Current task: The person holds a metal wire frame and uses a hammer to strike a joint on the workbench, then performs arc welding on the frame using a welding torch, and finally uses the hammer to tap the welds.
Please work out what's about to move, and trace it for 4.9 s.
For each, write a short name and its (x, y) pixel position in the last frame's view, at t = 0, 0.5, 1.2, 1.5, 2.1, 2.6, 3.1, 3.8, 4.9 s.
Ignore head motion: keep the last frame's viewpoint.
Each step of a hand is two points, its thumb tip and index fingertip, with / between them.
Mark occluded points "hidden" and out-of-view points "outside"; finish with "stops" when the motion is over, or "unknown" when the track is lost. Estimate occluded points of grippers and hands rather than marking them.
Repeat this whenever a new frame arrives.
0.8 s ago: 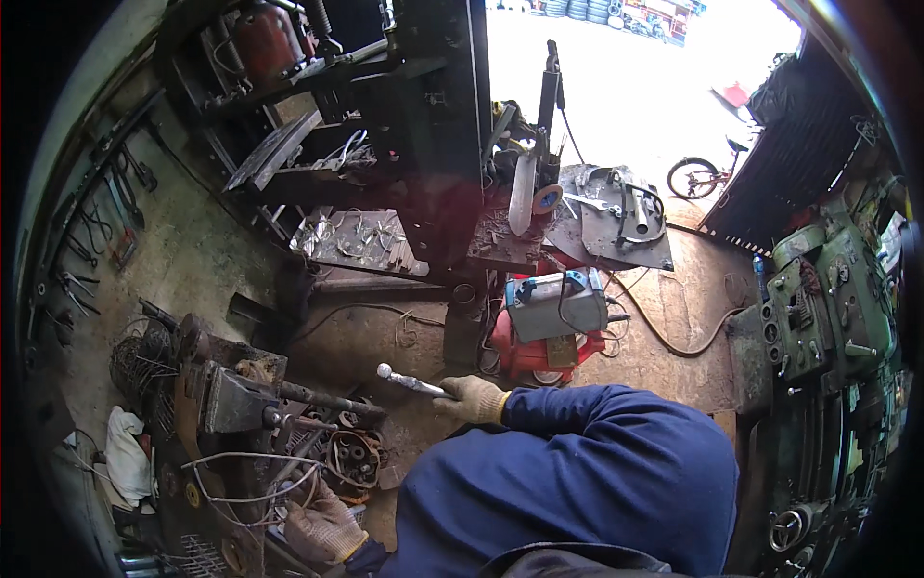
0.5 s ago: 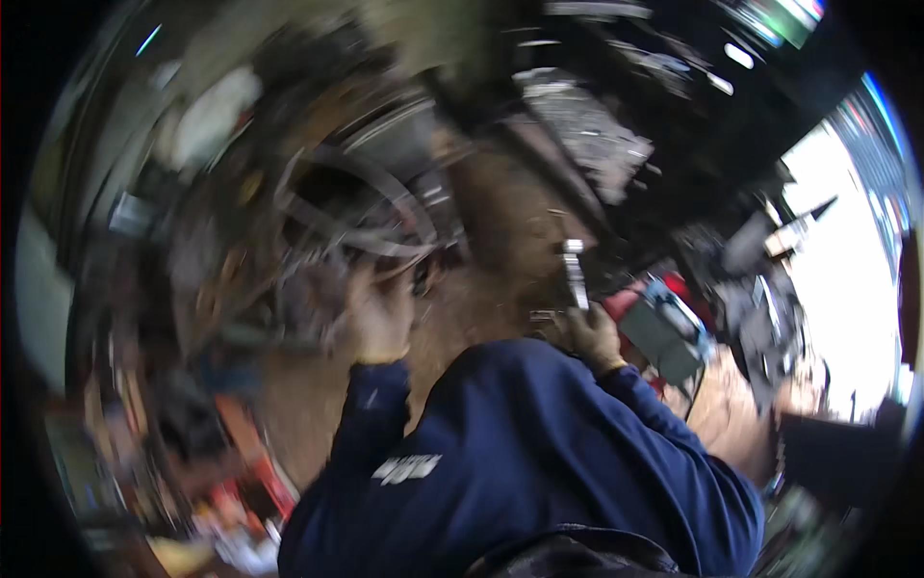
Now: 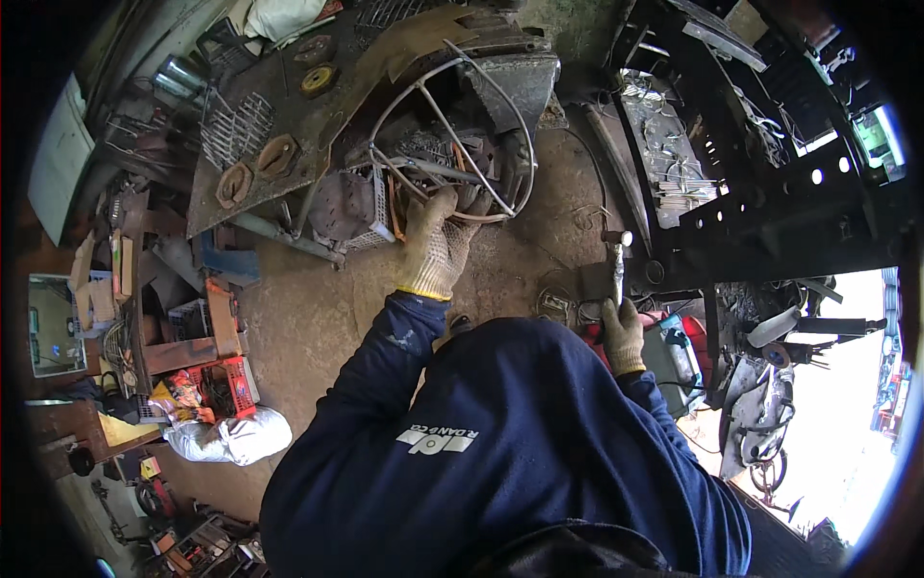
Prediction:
ball-peen hammer: (618, 267) (615, 260) (537, 74) (527, 74) (528, 69) (527, 63) (533, 58) (529, 76) (514, 72)
round metal wire frame: (450, 137) (466, 143) (480, 137) (480, 139) (478, 137) (475, 136) (483, 134) (482, 139) (490, 139)
left hand: (445, 193)/(454, 183) (459, 201)/(473, 189) (475, 187)/(482, 175) (479, 189)/(480, 177) (474, 189)/(481, 181) (476, 188)/(479, 174) (478, 185)/(479, 171) (476, 183)/(480, 166) (493, 173)/(492, 166)
right hand: (605, 302)/(606, 303) (605, 298)/(604, 301) (560, 128)/(571, 119) (552, 125)/(566, 119) (541, 126)/(557, 119) (542, 116)/(562, 112) (553, 112)/(570, 104) (551, 131)/(572, 131) (544, 127)/(563, 124)

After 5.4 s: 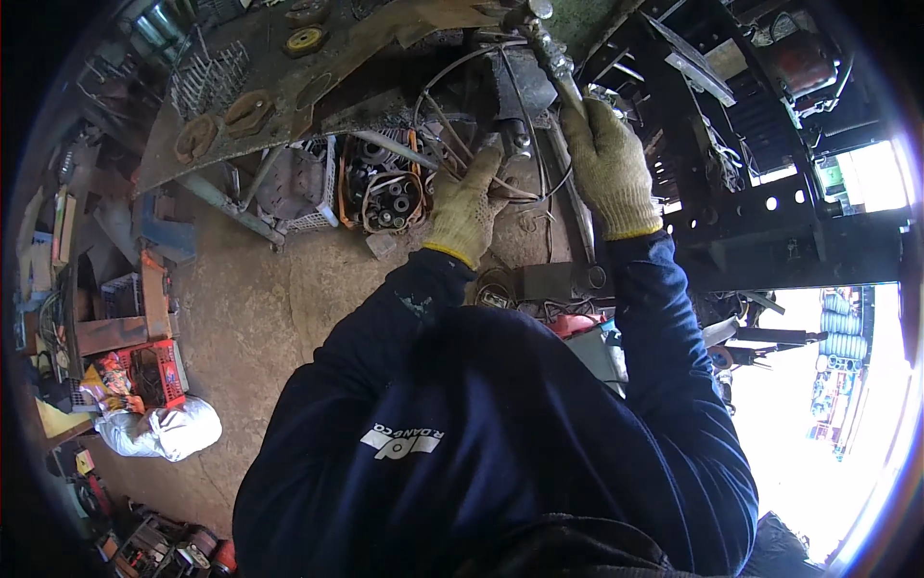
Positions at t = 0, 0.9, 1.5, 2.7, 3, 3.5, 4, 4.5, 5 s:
ball-peen hammer: (556, 62) (612, 109) (592, 93) (586, 100) (580, 99) (589, 97) (589, 97) (592, 102) (617, 106)
round metal wire frame: (491, 123) (500, 113) (500, 112) (504, 110) (512, 110) (502, 109) (504, 112) (502, 111) (512, 117)
left hand: (490, 153)/(481, 146) (496, 140)/(461, 137) (496, 142)/(478, 136) (504, 116)/(448, 102) (506, 106)/(459, 98) (497, 106)/(446, 99) (495, 108)/(454, 103) (498, 109)/(444, 100) (511, 139)/(450, 85)
right hand: (569, 114)/(578, 112) (612, 160)/(605, 161) (597, 146)/(589, 147) (585, 149)/(569, 150) (577, 146)/(558, 151) (585, 143)/(567, 145) (583, 145)/(568, 145) (587, 144)/(572, 146) (610, 152)/(593, 153)

